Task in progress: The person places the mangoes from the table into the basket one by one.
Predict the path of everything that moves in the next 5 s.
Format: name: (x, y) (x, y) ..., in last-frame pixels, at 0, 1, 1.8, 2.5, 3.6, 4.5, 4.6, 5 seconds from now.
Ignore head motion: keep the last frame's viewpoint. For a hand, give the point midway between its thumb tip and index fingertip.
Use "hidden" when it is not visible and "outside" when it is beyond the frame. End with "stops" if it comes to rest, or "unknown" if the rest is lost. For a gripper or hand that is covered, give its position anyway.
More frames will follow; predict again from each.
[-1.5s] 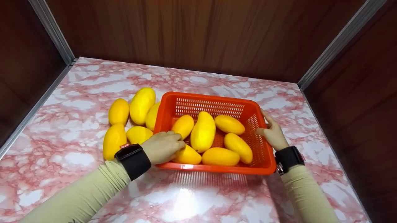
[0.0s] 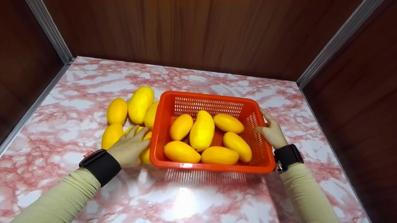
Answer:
large smooth yellow mango: (140, 144) (141, 145) (138, 149) (138, 150) (144, 138) (169, 132) (171, 132) (178, 132)
left hand: (152, 147) (155, 149) (150, 152) (145, 152) (151, 141) (176, 138) (176, 137) (184, 140)

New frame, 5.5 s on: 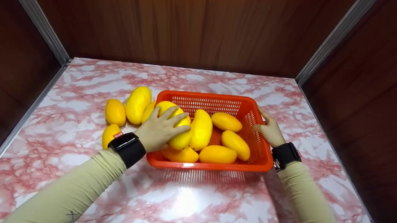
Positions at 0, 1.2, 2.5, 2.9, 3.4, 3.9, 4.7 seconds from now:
large smooth yellow mango: (174, 126) (175, 121) (174, 118) stops
left hand: (183, 135) (181, 128) (176, 122) (170, 119) (152, 116) (135, 112) (123, 124)

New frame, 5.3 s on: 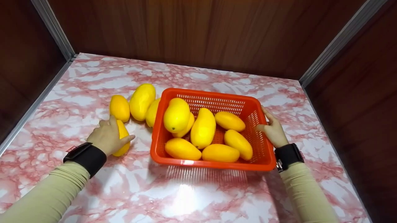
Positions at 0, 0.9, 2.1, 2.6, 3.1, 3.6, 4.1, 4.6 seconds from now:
small orange-yellow mango: (121, 138) (123, 134) (134, 126) (143, 115) (160, 116) (177, 122) (191, 127) (207, 135)
left hand: (127, 126) (128, 132) (137, 124) (147, 111) (163, 113) (179, 119) (192, 125) (208, 134)

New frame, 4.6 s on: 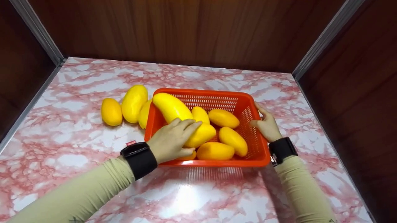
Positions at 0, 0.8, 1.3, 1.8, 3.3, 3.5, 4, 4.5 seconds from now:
small orange-yellow mango: (199, 134) (205, 134) (214, 136) (216, 134) (217, 129) stops
left hand: (201, 133) (207, 133) (214, 135) (214, 132) (152, 94) (149, 96) (148, 104) (151, 108)

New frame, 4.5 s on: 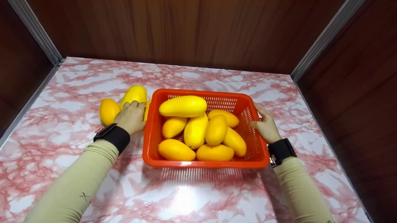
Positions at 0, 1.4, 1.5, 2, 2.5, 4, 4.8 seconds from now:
large wrinkled yellow mango: (146, 111) (146, 107) (145, 109) (145, 111) (145, 118) (139, 97) (159, 93)
left hand: (150, 109) (151, 112) (153, 112) (151, 111) (151, 113) (141, 98) (157, 95)

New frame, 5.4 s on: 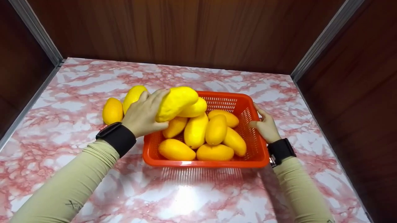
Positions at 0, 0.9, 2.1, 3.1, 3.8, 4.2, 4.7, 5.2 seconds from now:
large wrinkled yellow mango: (176, 103) (183, 120) (184, 126) stops
large plump yellow mango: (134, 99) (134, 99) (134, 99) (134, 99) (134, 99) (136, 100) (140, 100) (146, 103)
left hand: (171, 104) (180, 119) (181, 126) (169, 102) (148, 102) (149, 105) (148, 102) (145, 102)

